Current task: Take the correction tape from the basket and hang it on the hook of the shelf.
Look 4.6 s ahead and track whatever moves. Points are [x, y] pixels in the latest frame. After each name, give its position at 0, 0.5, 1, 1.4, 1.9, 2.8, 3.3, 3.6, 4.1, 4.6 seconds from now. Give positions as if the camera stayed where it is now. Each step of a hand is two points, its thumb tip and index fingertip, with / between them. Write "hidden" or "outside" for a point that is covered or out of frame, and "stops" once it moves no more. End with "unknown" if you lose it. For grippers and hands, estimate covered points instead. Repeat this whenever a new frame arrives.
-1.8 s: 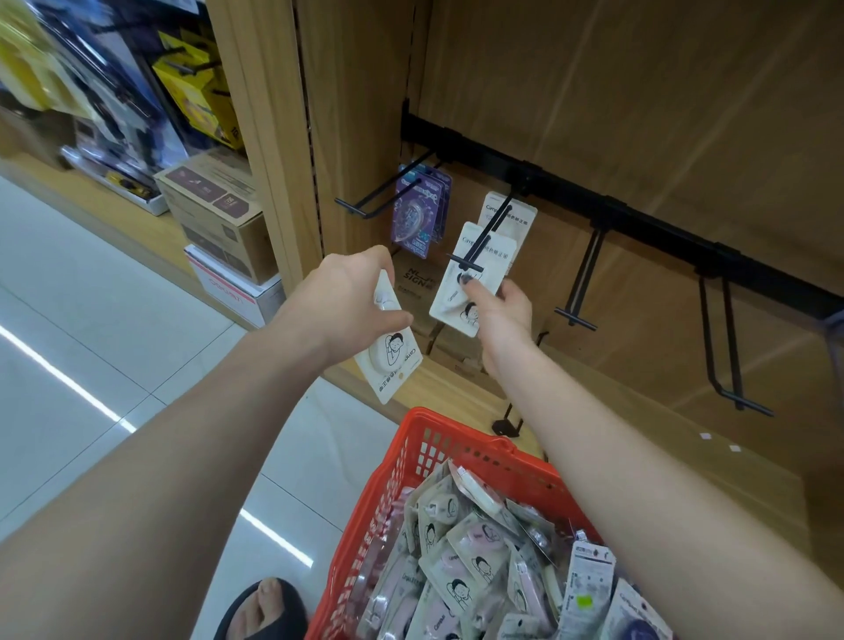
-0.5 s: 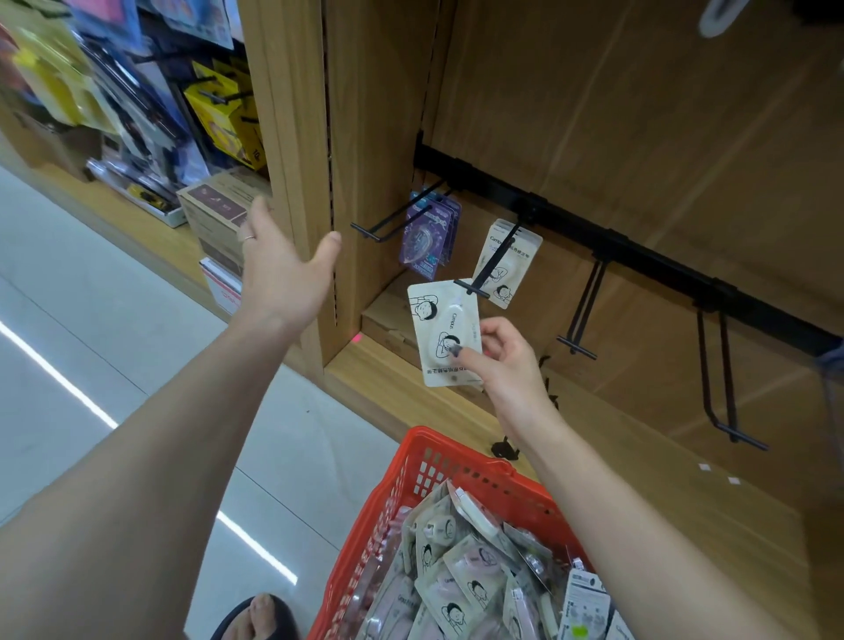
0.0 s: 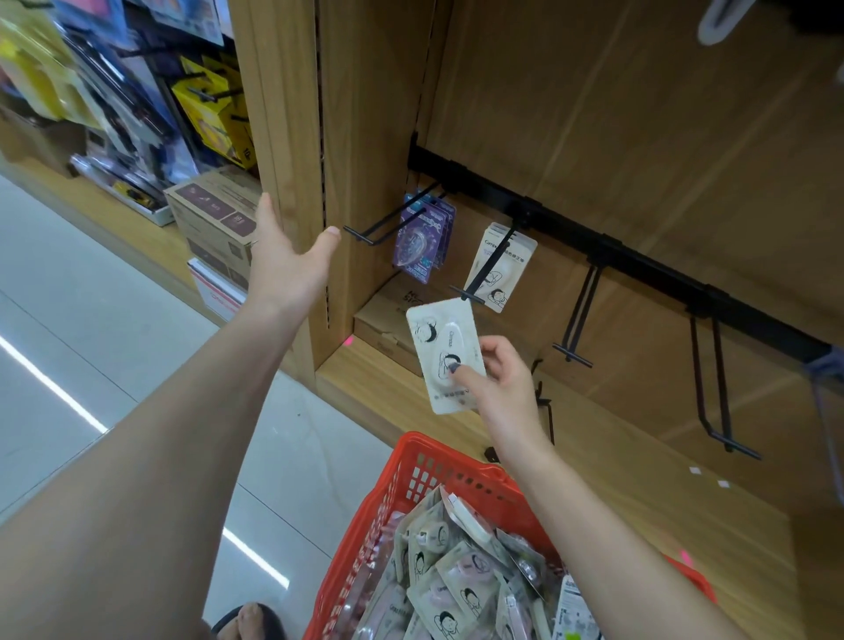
white correction tape pack: [447, 355] [440, 346] [439, 344] [446, 332] [458, 342] [478, 294] [493, 271] [496, 277] stops
left hand: [333, 224]/[261, 189] [411, 335]/[401, 313] [350, 302]/[314, 259] [351, 248]/[273, 182] [355, 248]/[275, 183] [353, 246]/[265, 179] [307, 230]/[254, 182] [303, 275]/[269, 236] [442, 560]/[419, 522] [434, 585]/[403, 518]
right hand: [454, 371]/[460, 353] [444, 336]/[471, 323] [446, 354]/[456, 331] [452, 331]/[456, 307] [460, 337]/[467, 323] [483, 291]/[488, 286] [496, 270]/[502, 285] [484, 340]/[503, 344] [558, 570]/[552, 542] [539, 613]/[520, 565]

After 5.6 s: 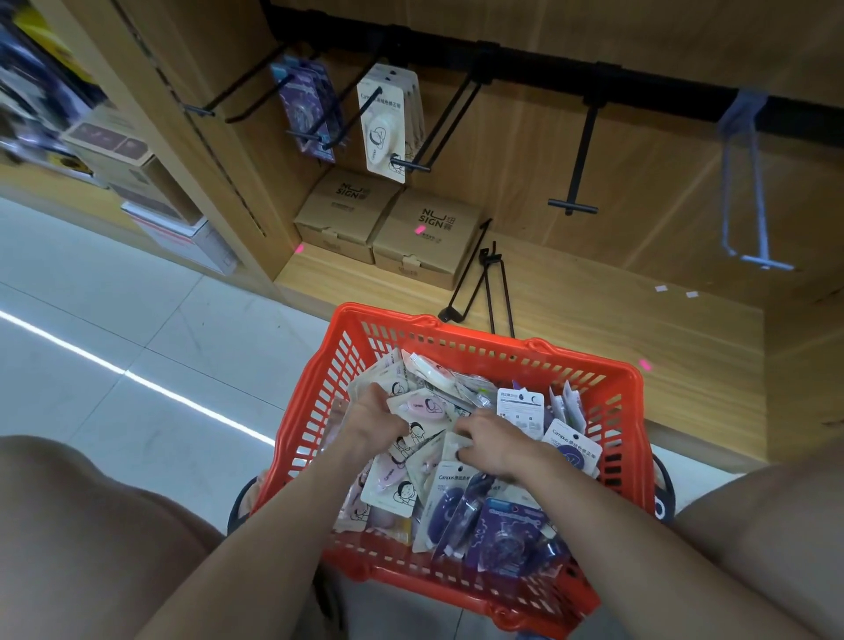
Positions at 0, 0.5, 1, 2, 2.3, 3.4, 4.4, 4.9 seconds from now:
pink correction tape pack: hidden [439, 400] [428, 420] [439, 423] [437, 428] [473, 425] [434, 381] [423, 368]
pink correction tape pack: hidden [398, 412] [366, 427] [406, 432] [403, 429] [435, 415] [392, 367] [382, 358]
white correction tape pack: hidden hidden hidden hidden hidden [388, 380] [370, 327] [369, 301]
left hand: [404, 429]/[386, 405] [374, 397]/[380, 379] [387, 356]/[386, 361] [397, 326]/[400, 367] [403, 329]/[404, 349] [374, 394]/[356, 379] [373, 390]/[410, 359] [420, 303]/[389, 300]
right hand: [461, 447]/[453, 429] [445, 377]/[444, 377] [429, 370]/[432, 385] [431, 377]/[424, 387] [421, 381]/[417, 379] [453, 388]/[446, 394] [423, 331]/[406, 335] [419, 315]/[407, 331]

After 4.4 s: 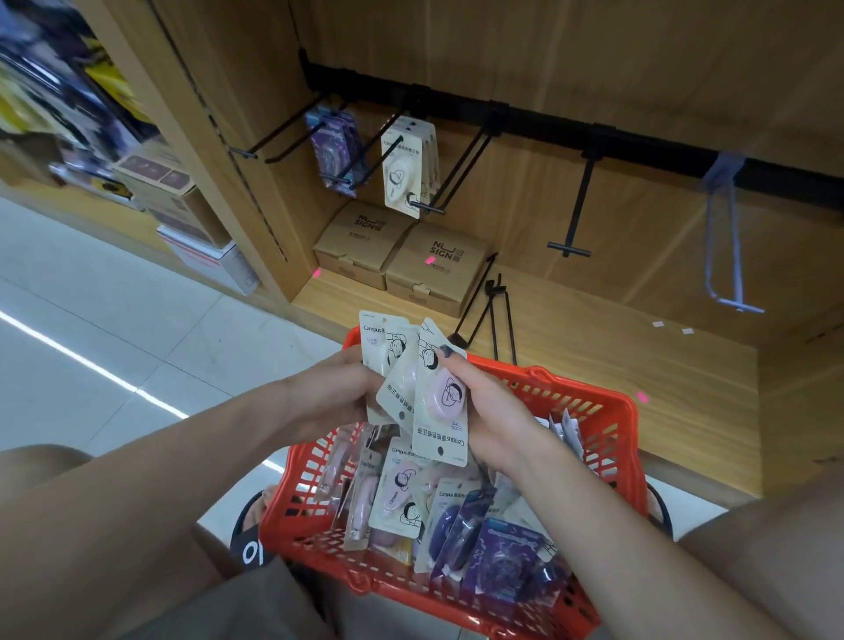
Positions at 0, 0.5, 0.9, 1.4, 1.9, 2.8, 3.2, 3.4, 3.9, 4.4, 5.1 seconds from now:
pink correction tape pack: [442, 400] [427, 385] [444, 344] [433, 344] [436, 349] [464, 287] [417, 257] [416, 248] [451, 194] [460, 161] [460, 161]
pink correction tape pack: [402, 387] [391, 376] [400, 342] [384, 333] [384, 325] [372, 317] [360, 299] [357, 294] [368, 286] [370, 281] [402, 270]
white correction tape pack: [384, 348] [384, 325] [378, 313] [354, 300] [364, 292] [344, 281] [323, 266] [324, 261] [335, 254] [335, 252] hidden
left hand: [384, 407]/[419, 379] [431, 329]/[402, 325] [431, 324]/[394, 309] [402, 310]/[361, 288] [408, 314]/[370, 284] [390, 294]/[344, 263] [371, 273]/[313, 235] [373, 270]/[310, 228] [382, 264]/[321, 222] [384, 256]/[325, 221] [370, 245]/[349, 242]
right hand: [432, 354]/[416, 358] [429, 339]/[417, 354] [463, 305]/[448, 322] [440, 357]/[434, 327] [453, 353]/[444, 320] [489, 303]/[488, 286] [446, 259]/[441, 243] [443, 249]/[442, 240] [473, 196]/[474, 213] [433, 239]/[433, 257] [422, 277]/[419, 276]

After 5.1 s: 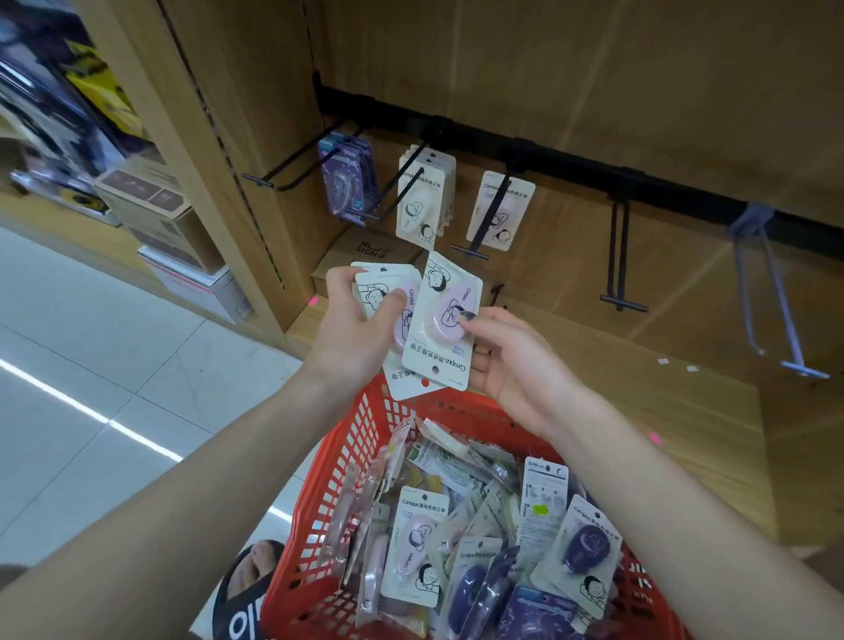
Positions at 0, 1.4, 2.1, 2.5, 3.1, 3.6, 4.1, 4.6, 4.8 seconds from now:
pink correction tape pack: [443, 321] [462, 329] [465, 304] [478, 252] [502, 211] stops
pink correction tape pack: [393, 314] [400, 339] [379, 319] [391, 322] [401, 319] [408, 324] [467, 350] [448, 315] [444, 315]
white correction tape pack: hidden hidden hidden hidden hidden [391, 247] [404, 307] [392, 313] [383, 315]
left hand: [401, 288]/[374, 282] [411, 296]/[391, 290] [392, 279]/[357, 270] [402, 282]/[368, 284] [407, 273]/[385, 278] [413, 282]/[388, 270] [430, 308]/[400, 280] [411, 308]/[383, 284] [399, 299]/[373, 285]
right hand: [457, 324]/[452, 323] [463, 337]/[462, 329] [465, 311]/[465, 287] [477, 254]/[480, 266] [479, 246]/[499, 270] [417, 346]/[424, 333] [480, 361]/[459, 321] [466, 317]/[466, 313] [456, 331]/[467, 322]

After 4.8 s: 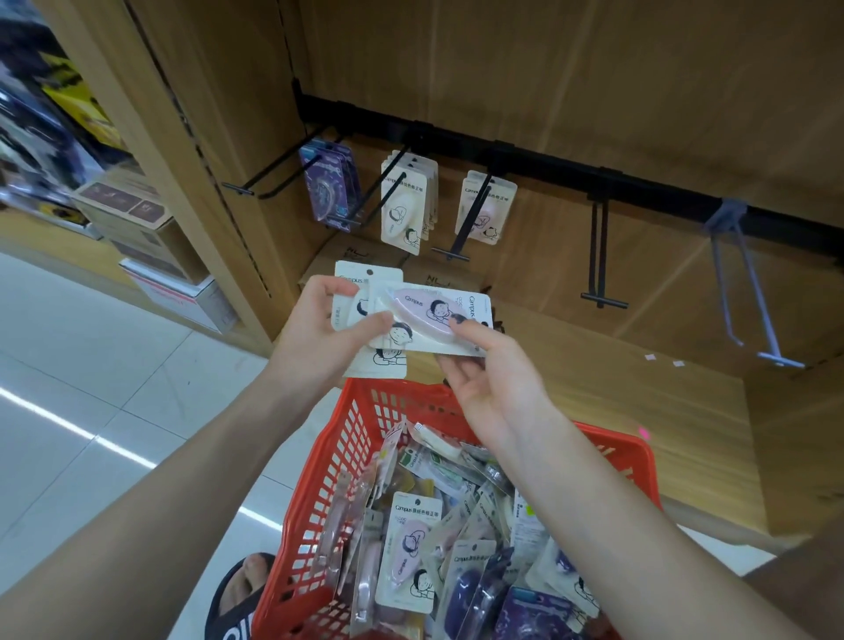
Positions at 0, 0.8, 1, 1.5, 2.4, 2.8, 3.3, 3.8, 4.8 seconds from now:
pink correction tape pack: [429, 318] [442, 313] [442, 309] [445, 300] [440, 299] [435, 305] [453, 292] [478, 225] [484, 221]
white correction tape pack: [368, 319] [350, 276] [354, 272] [358, 269] [366, 257] [366, 258] [369, 255] [388, 223] [400, 213]
left hand: [383, 303]/[357, 290] [351, 268]/[323, 246] [355, 264]/[327, 243] [356, 265]/[330, 246] [360, 255]/[337, 233] [363, 254]/[339, 234] [362, 254]/[341, 234] [371, 226]/[363, 201] [440, 465]/[430, 430]
right hand: [441, 333]/[452, 324] [447, 303]/[452, 279] [446, 298]/[452, 277] [448, 294]/[454, 281] [446, 290]/[454, 286] [442, 290]/[451, 286] [458, 280]/[465, 278] [478, 224]/[482, 221] [524, 441]/[522, 433]

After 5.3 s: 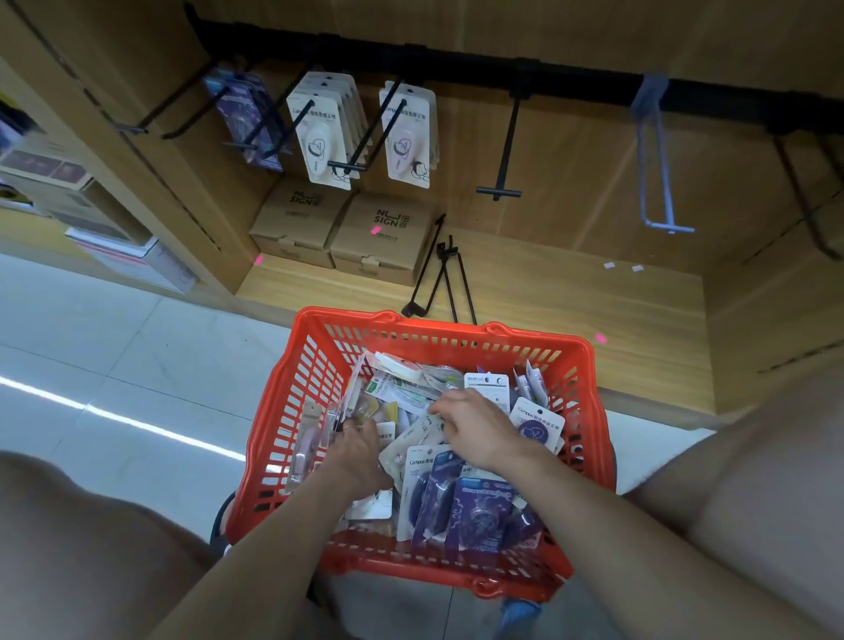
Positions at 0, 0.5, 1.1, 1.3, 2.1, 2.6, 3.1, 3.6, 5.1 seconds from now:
purple correction tape pack: [421, 492] [421, 492] [417, 475] [403, 440] [400, 354] [386, 336] [333, 306] [301, 295] [280, 255]
pink correction tape pack: hidden hidden hidden [379, 380] [421, 399] [427, 374] [427, 322] [412, 281] [368, 225]
pink correction tape pack: [372, 486] [379, 484] [361, 478] [338, 433] [355, 392] [365, 387] [342, 360] [318, 347] [291, 312]
left hand: [394, 480]/[371, 433] [402, 472]/[371, 427] [381, 435]/[384, 418] [338, 395]/[353, 363] [311, 337]/[343, 337] [372, 322]/[356, 326] [335, 290]/[322, 292] [309, 276]/[288, 282] [300, 237]/[262, 235]
right hand: [452, 420]/[430, 406] [440, 457]/[424, 434] [434, 436]/[413, 436] [424, 416]/[411, 406] [432, 377]/[413, 362] [422, 357]/[403, 332] [431, 352]/[416, 309] [436, 279]/[421, 269] [358, 234]/[370, 206]

